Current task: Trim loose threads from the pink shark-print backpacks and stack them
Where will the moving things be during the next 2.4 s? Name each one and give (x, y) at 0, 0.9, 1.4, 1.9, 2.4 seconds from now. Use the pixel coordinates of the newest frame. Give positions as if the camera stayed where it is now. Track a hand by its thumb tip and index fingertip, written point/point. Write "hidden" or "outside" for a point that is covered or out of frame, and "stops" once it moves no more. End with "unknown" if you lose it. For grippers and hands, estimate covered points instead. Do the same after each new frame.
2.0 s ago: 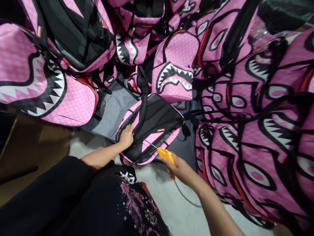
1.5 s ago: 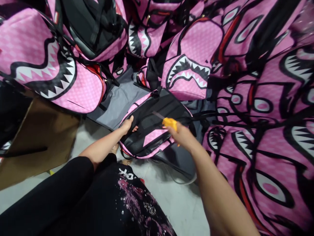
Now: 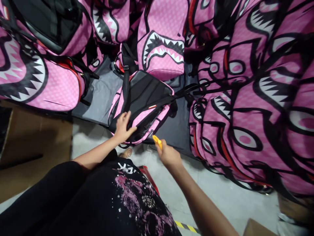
yellow air blow gun with hose: (157, 142) (142, 141) (143, 142) (144, 157) (132, 153)
pink shark-print backpack: (142, 107) (142, 104) (142, 103) (143, 101) (141, 100)
left hand: (159, 124)/(155, 113) (143, 109)/(144, 115) (138, 106)/(146, 111) (144, 108)/(144, 116) (150, 129)/(150, 119)
right hand: (182, 144)/(186, 144) (167, 147)/(172, 141) (168, 151)/(172, 144) (165, 167)/(171, 160) (155, 165)/(157, 160)

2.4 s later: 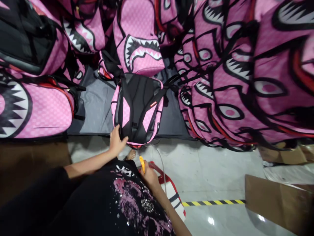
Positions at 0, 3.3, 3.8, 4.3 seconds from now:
yellow air blow gun with hose: (142, 163) (171, 112) (162, 111) hidden
pink shark-print backpack: (137, 109) (153, 103) (157, 93) (168, 87)
left hand: (155, 134)/(151, 125) (176, 96)/(174, 98) (175, 102)/(176, 104) (175, 97)/(178, 96)
right hand: (169, 167)/(169, 162) (196, 114)/(196, 117) (188, 118)/(182, 123) unknown

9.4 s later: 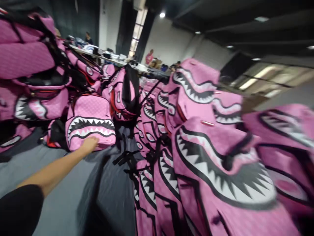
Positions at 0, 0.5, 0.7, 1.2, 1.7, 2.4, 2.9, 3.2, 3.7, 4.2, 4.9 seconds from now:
yellow air blow gun with hose: hidden hidden hidden outside outside (46, 225) (94, 202) (99, 213) (107, 230) outside outside
pink shark-print backpack: (91, 123) (65, 155) (51, 174) outside outside outside outside outside outside outside outside

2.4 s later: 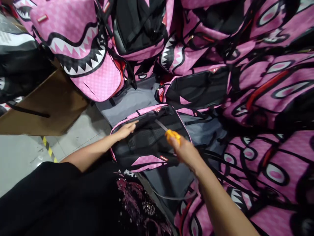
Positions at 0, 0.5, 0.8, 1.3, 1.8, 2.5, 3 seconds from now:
yellow air blow gun with hose: (172, 136) (195, 148) (197, 157) (200, 172) (144, 172) (144, 152) (143, 166)
pink shark-print backpack: (150, 139) (155, 134) (159, 133) (172, 139) (168, 132) (163, 125) (165, 125)
left hand: (161, 126)/(165, 124) (174, 135)/(180, 128) (168, 167)/(178, 157) (179, 160)/(186, 152) unknown
right hand: (193, 141)/(194, 144) (214, 158)/(217, 161) unknown

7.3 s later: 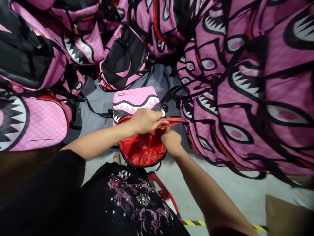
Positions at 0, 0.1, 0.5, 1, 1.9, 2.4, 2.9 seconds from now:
yellow air blow gun with hose: hidden (166, 129) (157, 149) (148, 147) (167, 151) (164, 146) (162, 141)
pink shark-print backpack: (141, 125) (139, 127) (139, 125) (145, 124) (132, 128) (135, 126) (137, 125)
left hand: (191, 121)/(180, 121) (187, 117)/(177, 118) (190, 114)/(179, 114) (189, 116)/(176, 113) (187, 120)/(178, 116) unknown
right hand: (190, 134)/(192, 133) (192, 132)/(193, 132) (181, 145)/(180, 151) (174, 142)/(170, 147) (186, 150)/(191, 157) unknown

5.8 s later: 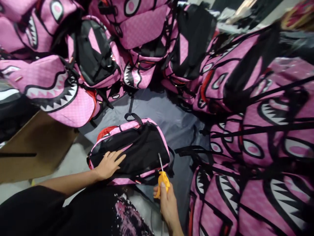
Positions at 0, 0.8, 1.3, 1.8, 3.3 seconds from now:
yellow air blow gun with hose: (163, 182) (165, 156) (166, 142) (184, 164) (140, 161)
pink shark-print backpack: (130, 152) (143, 141) (140, 136) (142, 134) (142, 129)
left hand: (144, 166)/(151, 156) (138, 126)/(143, 134) (151, 140)/(154, 130) (164, 180)/(172, 163) (148, 136)/(147, 138)

